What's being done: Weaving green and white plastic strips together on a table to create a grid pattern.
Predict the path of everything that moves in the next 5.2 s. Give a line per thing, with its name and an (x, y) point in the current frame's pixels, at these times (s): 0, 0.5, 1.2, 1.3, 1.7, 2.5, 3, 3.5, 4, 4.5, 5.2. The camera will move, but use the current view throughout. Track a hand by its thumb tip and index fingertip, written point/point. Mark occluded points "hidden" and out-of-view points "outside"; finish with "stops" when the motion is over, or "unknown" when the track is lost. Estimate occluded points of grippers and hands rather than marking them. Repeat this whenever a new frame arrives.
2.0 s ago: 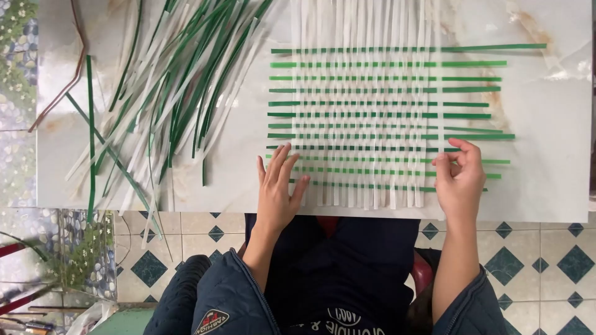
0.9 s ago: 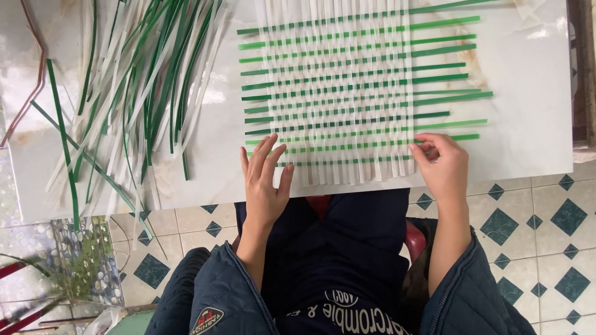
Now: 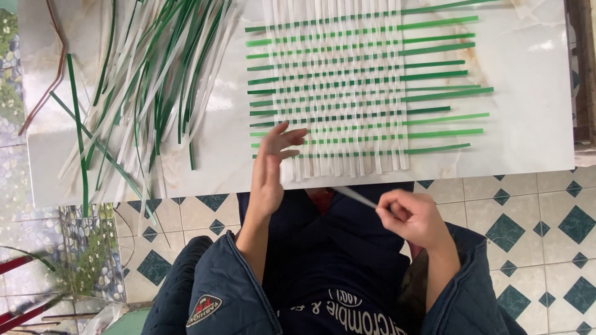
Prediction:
translucent white plastic strip: (372, 205) (365, 196) (494, 201) (490, 197) (477, 200) (471, 192) (465, 187) (465, 185) (465, 185) (456, 184) (454, 184)
left hand: (267, 158)/(287, 123) (275, 170)/(312, 173) (384, 143)/(414, 122) (391, 139)/(420, 119) (394, 137)/(423, 111) (403, 130)/(423, 104) (403, 106)/(418, 102) (406, 111)/(414, 107) (417, 112)/(416, 108) (416, 110)/(416, 107) (411, 103)/(418, 103)
right hand: (379, 213)/(379, 210) (388, 221)/(390, 192) (482, 180)/(493, 218) (477, 178)/(489, 215) (457, 181)/(451, 180) (449, 171)/(453, 165) (453, 176)/(456, 167) (460, 178)/(458, 179) (456, 177)/(455, 176) (453, 180)/(449, 182) (450, 174)/(447, 174)

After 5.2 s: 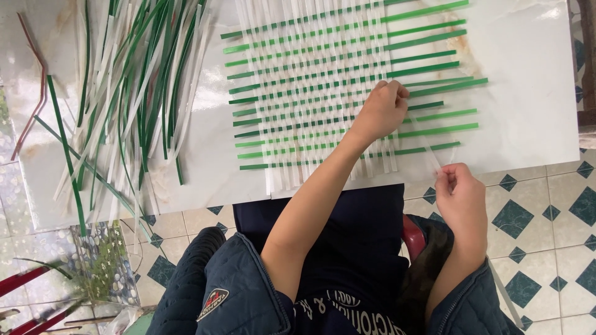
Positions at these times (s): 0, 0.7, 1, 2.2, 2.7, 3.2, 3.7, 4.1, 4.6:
translucent white plastic strip: (447, 184) (450, 178) (450, 176) (449, 176) (439, 170) (432, 164) (443, 170) (432, 167) (435, 169)
left hand: (398, 101)/(406, 100) (379, 95)/(398, 93) (381, 95)/(399, 90) (386, 90)/(403, 84) (386, 91)/(403, 83) (394, 87)/(405, 73) (385, 78)/(402, 55) (386, 63)/(406, 52) (386, 64)/(402, 56)
right hand: (442, 175)/(440, 174) (448, 179)/(448, 181) (449, 178)/(448, 180) (450, 179)/(444, 180) (440, 174)/(433, 176) (431, 167)/(425, 169) (448, 180)/(441, 183) (433, 174)/(433, 172) (434, 188)/(438, 187)

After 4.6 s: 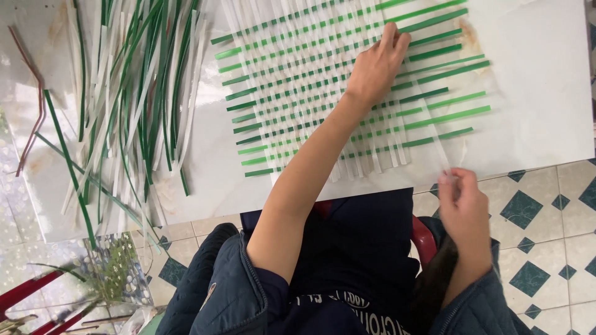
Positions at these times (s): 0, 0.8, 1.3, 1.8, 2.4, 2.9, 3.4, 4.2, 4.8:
translucent white plastic strip: (442, 158) (437, 161) (437, 149) (435, 142) (438, 143) (440, 142) (440, 142) (433, 136) (428, 134)
left hand: (382, 53)/(398, 43) (381, 51)/(395, 44) (382, 50)/(399, 29) (383, 53)/(409, 20) (390, 54)/(401, 11) (389, 53)/(401, 12) (387, 55)/(401, 16) (383, 53)/(399, 14) (373, 34)/(392, 16)
right hand: (442, 178)/(447, 176) (451, 216)/(441, 228) (449, 196)/(434, 197) (451, 195)/(435, 197) (452, 197)/(437, 200) (458, 196)/(442, 196) (460, 194)/(445, 193) (448, 189)/(434, 187) (438, 189)/(424, 195)

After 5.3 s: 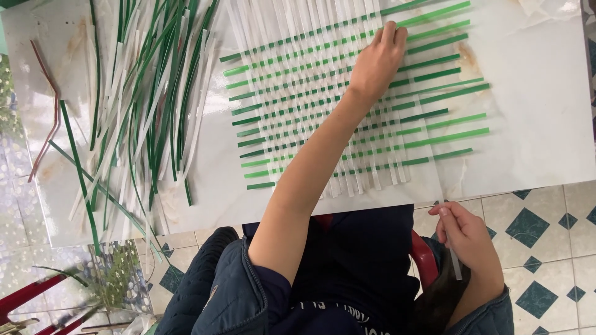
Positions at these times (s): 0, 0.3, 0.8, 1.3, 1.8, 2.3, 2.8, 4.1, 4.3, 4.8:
translucent white plastic strip: (430, 153) (433, 152) (427, 146) (427, 142) (423, 128) (421, 122) (424, 115) (421, 98) (418, 89) (418, 91)
left hand: (379, 51)/(396, 39) (379, 51)/(394, 40) (385, 43)/(396, 37) (383, 43)/(394, 32) (376, 37)/(388, 16) (363, 28)/outside (376, 15)/outside (382, 18)/outside (380, 17)/outside (427, 86)/(419, 41)
right hand: (444, 210)/(429, 217) (446, 208)/(431, 214) (440, 202)/(426, 207) (438, 198)/(425, 203) (434, 184)/(419, 190) (437, 199)/(425, 201) (441, 198)/(427, 198) (440, 184)/(428, 191) (431, 168)/(420, 173) (435, 185)/(434, 177)

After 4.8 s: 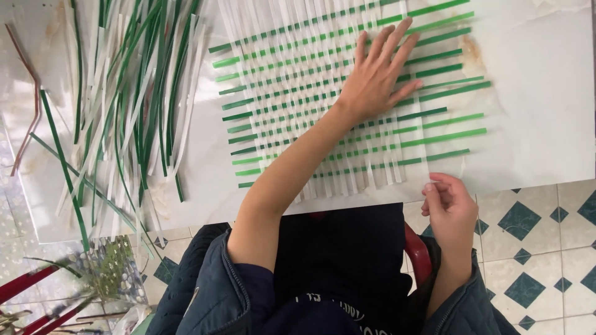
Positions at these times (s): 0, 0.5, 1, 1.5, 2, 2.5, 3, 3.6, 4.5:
translucent white plastic strip: (415, 88) (410, 66) (403, 68) (399, 67) (398, 66) (395, 68) (395, 65) (385, 45) (385, 45)
left hand: (424, 83)/(418, 35) (422, 94)/(419, 46) (421, 89)/(404, 61) (422, 85)/(401, 59) (424, 87)/(404, 59) (424, 84)/(401, 61) (420, 79)/(397, 58) (323, 150)/(293, 120) (251, 203)/(222, 182)
right hand: (430, 186)/(429, 178) (426, 168)/(438, 163) (416, 172)/(424, 167) (417, 176)/(418, 171) (418, 173)/(419, 170) (407, 175)/(408, 173) (403, 172)/(410, 171) (404, 163)/(406, 160) (430, 183)/(432, 161)

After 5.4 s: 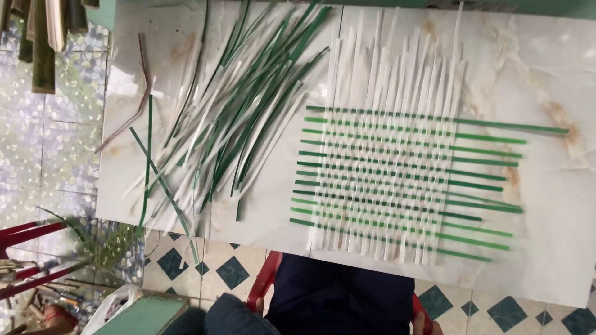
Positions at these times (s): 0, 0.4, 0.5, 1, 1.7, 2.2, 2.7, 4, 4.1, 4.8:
red plastic chair: (350, 302) (352, 302) (350, 314) (342, 326) (345, 322) (345, 318) (343, 313) (342, 305) (342, 300) (335, 328)

